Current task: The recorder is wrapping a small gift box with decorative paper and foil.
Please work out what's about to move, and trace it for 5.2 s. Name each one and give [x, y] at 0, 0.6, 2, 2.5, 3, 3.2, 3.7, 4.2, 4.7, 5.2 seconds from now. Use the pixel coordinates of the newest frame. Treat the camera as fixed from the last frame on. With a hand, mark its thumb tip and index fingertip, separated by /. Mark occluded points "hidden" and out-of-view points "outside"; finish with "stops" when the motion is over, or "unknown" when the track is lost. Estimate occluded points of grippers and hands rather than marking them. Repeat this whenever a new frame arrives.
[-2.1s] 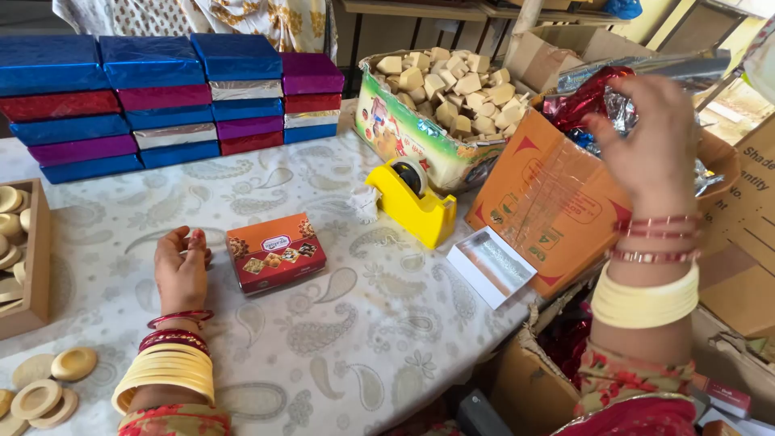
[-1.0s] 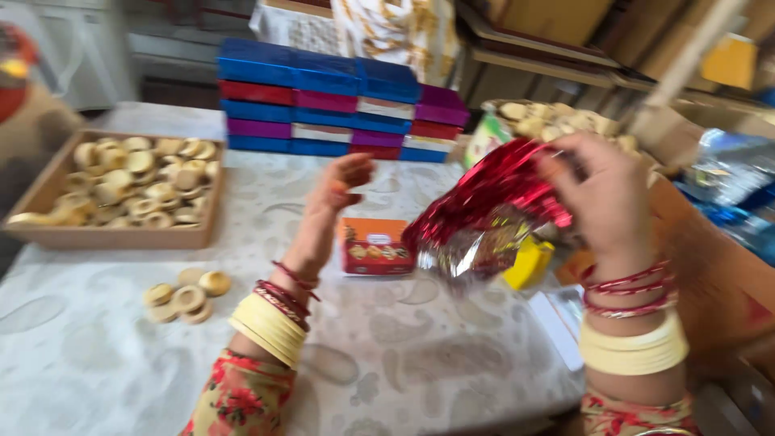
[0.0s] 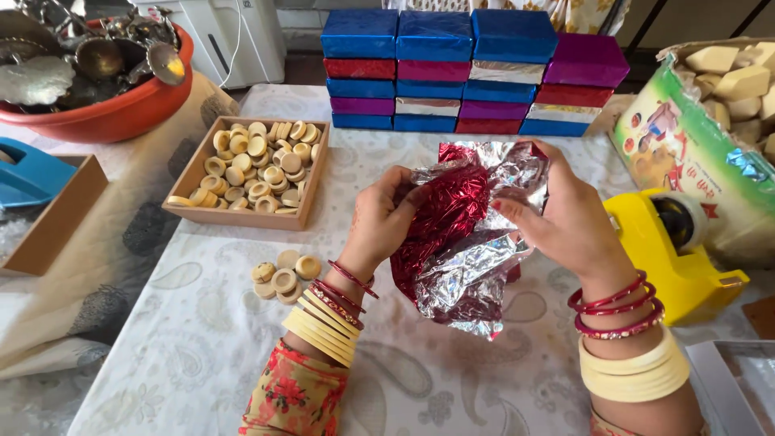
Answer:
red and silver foil sheet: [466, 236] [489, 216] [481, 240] [452, 305] [452, 309] [456, 303] [452, 306] [467, 304] [456, 298] [447, 292]
left hand: [425, 189]/[416, 188] [423, 199]/[412, 195] [417, 188]/[422, 192] [439, 204]/[446, 203] [461, 238]/[458, 216] [456, 239]/[451, 222] [456, 244]/[457, 227] [444, 228]/[453, 206] [456, 245]/[466, 230] [448, 244]/[462, 227]
right hand: [496, 201]/[530, 142] [518, 194]/[532, 151] [551, 171]/[606, 102] [458, 226]/[449, 201] [467, 217]/[465, 213] [468, 217]/[472, 211] [487, 206]/[487, 206] [487, 212]/[487, 207] [480, 214]/[483, 212] [477, 208]/[476, 209]

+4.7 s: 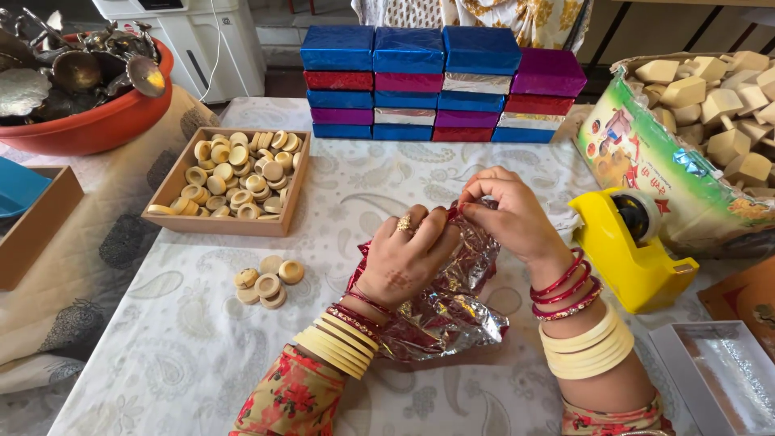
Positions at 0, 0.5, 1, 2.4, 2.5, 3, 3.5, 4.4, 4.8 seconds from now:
red and silver foil sheet: [446, 291] [436, 286] [441, 277] [463, 267] [467, 264] [444, 288] [460, 280] [465, 249] [455, 245]
left hand: [443, 240]/[452, 225] [435, 240]/[448, 222] [423, 209]/[420, 192] [434, 237]/[411, 191] [426, 223]/[413, 195] [419, 223]/[413, 206] [420, 224]/[412, 219] [412, 225]/[409, 206] [446, 270]/[406, 208]
right hand: [465, 210]/[468, 209] [461, 206]/[461, 207] [527, 170]/[533, 169] [503, 200]/[498, 189] [509, 190]/[506, 181] [445, 241]/[439, 214] [506, 168]/[515, 170] [514, 180]/[523, 177] [508, 183]/[530, 185]

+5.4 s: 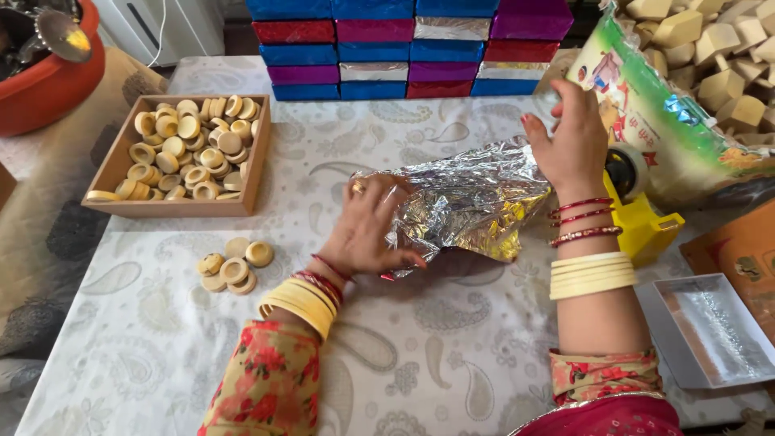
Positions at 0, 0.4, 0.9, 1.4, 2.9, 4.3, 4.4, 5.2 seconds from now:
red and silver foil sheet: [458, 203] [431, 193] [410, 179] [413, 166] [341, 175] [402, 250] [429, 258] [426, 264]
small orange and red gift box: hidden [447, 231] [447, 231] [447, 231] [426, 221] [426, 218] [423, 226] [413, 225]
left hand: [425, 261]/[405, 175] [423, 232]/[437, 215] [392, 202]/[403, 195] [346, 170]/[349, 162] [345, 194]/[304, 159] [463, 319]/[473, 287] [466, 333]/[468, 320] [469, 344]/[466, 330]
right hand: [526, 117]/[557, 85] [446, 224]/[444, 179] [448, 188]/[443, 185] [473, 145]/[471, 148] [448, 231]/[451, 182] [445, 187]/[437, 174] [440, 190]/[431, 183] [410, 241]/[389, 204]

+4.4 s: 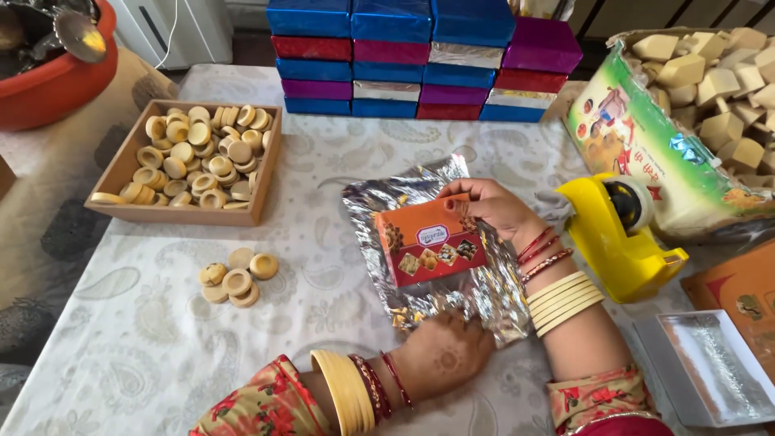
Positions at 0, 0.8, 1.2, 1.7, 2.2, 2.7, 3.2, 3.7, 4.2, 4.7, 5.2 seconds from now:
red and silver foil sheet: [434, 272] [430, 278] [429, 230] [439, 222] [436, 227] [435, 222] [434, 225] [436, 228] [437, 226] [418, 218] [440, 240]
small orange and red gift box: [430, 241] [421, 240] [427, 241] [430, 200] [430, 200] [430, 200] [430, 200] [430, 200] [430, 200] [419, 198] [435, 219]
left hand: [467, 350]/[470, 337] [469, 360]/[467, 346] [453, 309]/[469, 290] [423, 238]/[426, 228] [407, 271]/[399, 251] [386, 213]/[381, 222] [381, 216]/[375, 220] [381, 211]/[373, 223] [382, 215]/[372, 226] [381, 214]/[372, 220] [383, 218]/[383, 204]
right hand: [448, 207]/[439, 200] [416, 255]/[397, 217] [428, 249]/[407, 219] [463, 291]/[473, 251] [511, 233]/[497, 221] [505, 228]/[500, 219] [516, 230]/[500, 214] [513, 261]/[505, 251] [520, 260]/[510, 246] [444, 218]/[445, 176] [448, 237]/[456, 227]

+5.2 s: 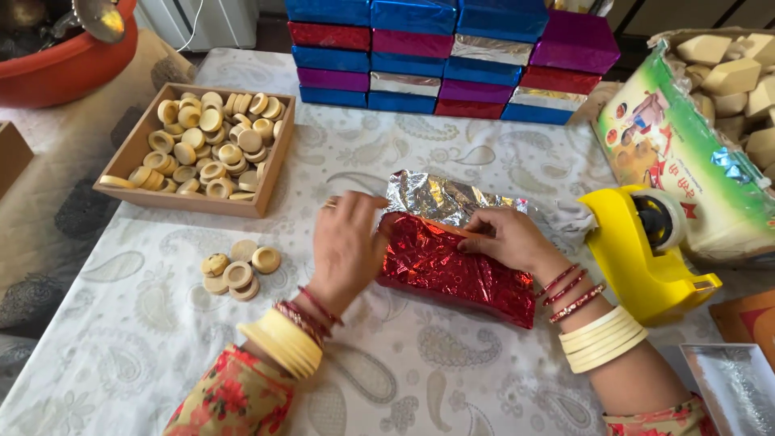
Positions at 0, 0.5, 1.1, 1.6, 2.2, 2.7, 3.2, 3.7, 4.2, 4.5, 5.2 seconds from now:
red and silver foil sheet: [451, 252] [460, 255] [477, 275] [445, 308] [444, 305] [437, 253] [452, 268] [449, 260] [444, 259] [440, 258] [420, 263]
small orange and red gift box: [448, 228] [448, 230] [445, 240] [453, 259] [445, 256] [451, 280] [454, 245] [450, 240] [445, 239] [440, 236] hidden
left hand: [391, 227]/[392, 212] [464, 308]/[466, 265] [448, 292]/[439, 251] [442, 383]/[446, 377] [449, 375]/[448, 368] [449, 338]/[453, 330] [435, 268]/[420, 244] [405, 249]/[404, 230] [401, 242]/[407, 235] [398, 240]/[400, 233] [401, 243]/[404, 238]
right hand: [460, 248]/[469, 237] [472, 228]/[468, 235] [476, 242]/[467, 234] [481, 254]/[465, 202] [464, 293]/[446, 257] [460, 269]/[454, 234] [493, 278]/[491, 252] [500, 263]/[481, 240] [493, 259]/[474, 243] [491, 254]/[471, 239] [447, 295]/[433, 259]

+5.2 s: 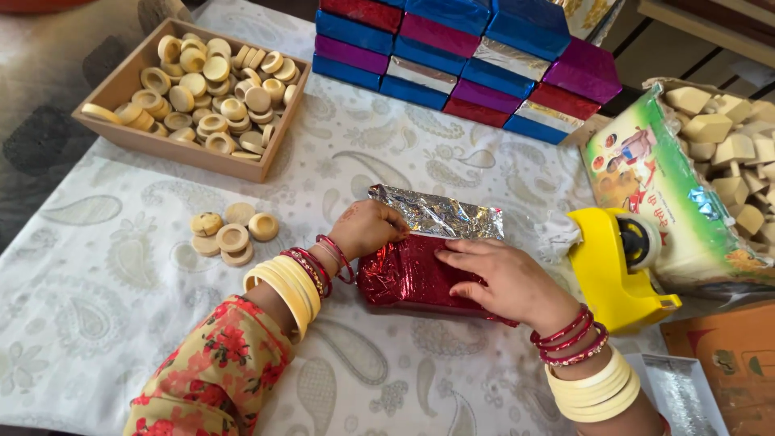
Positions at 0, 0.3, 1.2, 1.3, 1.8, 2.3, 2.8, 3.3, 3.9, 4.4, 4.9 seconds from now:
red and silver foil sheet: [424, 257] [435, 259] [434, 258] [432, 259] [443, 266] [442, 268] [451, 272] [453, 276] [455, 277] [468, 273] [478, 274]
left hand: [403, 235]/[405, 230] [405, 231]/[412, 214] [435, 219]/[432, 221] [431, 218]/[429, 219] [442, 230]/[446, 215] [437, 229]/[441, 228] [436, 238]/[440, 239] [439, 237]/[445, 239] [446, 250]/[453, 254] [429, 300]/[434, 271] [432, 302]/[435, 271]
right hand: [453, 291]/[442, 254] [459, 292]/[449, 248] [461, 290]/[448, 244] [460, 289]/[448, 244] [462, 290]/[449, 246] [464, 288]/[451, 245] [464, 278]/[465, 245] [489, 255]/[488, 246] [494, 261]/[472, 259] [515, 279]/[485, 268] [532, 249]/[507, 209]

